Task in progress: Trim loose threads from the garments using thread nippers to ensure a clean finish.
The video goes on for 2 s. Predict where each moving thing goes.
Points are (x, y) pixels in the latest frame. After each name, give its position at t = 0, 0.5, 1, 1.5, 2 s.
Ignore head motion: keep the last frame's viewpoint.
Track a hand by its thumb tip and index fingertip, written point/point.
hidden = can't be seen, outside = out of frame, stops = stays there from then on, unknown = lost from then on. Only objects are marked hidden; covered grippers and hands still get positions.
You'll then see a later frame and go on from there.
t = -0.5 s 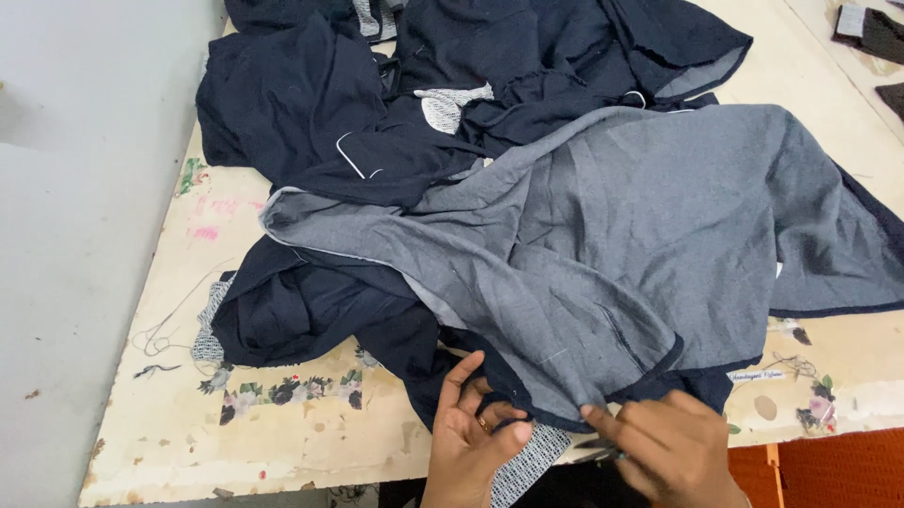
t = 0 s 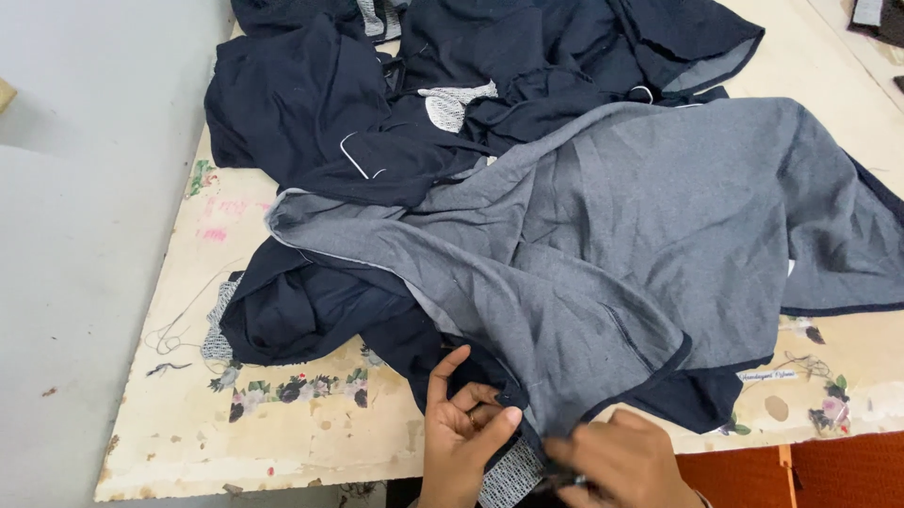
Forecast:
teal thread nippers: (564, 478) (554, 419) (549, 421) (573, 447) (602, 430)
left hand: (513, 410)/(469, 351) (521, 418)/(473, 350) (519, 421)/(442, 355) (534, 435)/(490, 407) (534, 433)/(519, 451)
right hand: (560, 476)/(550, 438) (541, 430)/(546, 405) (544, 431)/(551, 414) (547, 426)/(526, 414) (573, 439)/(585, 402)

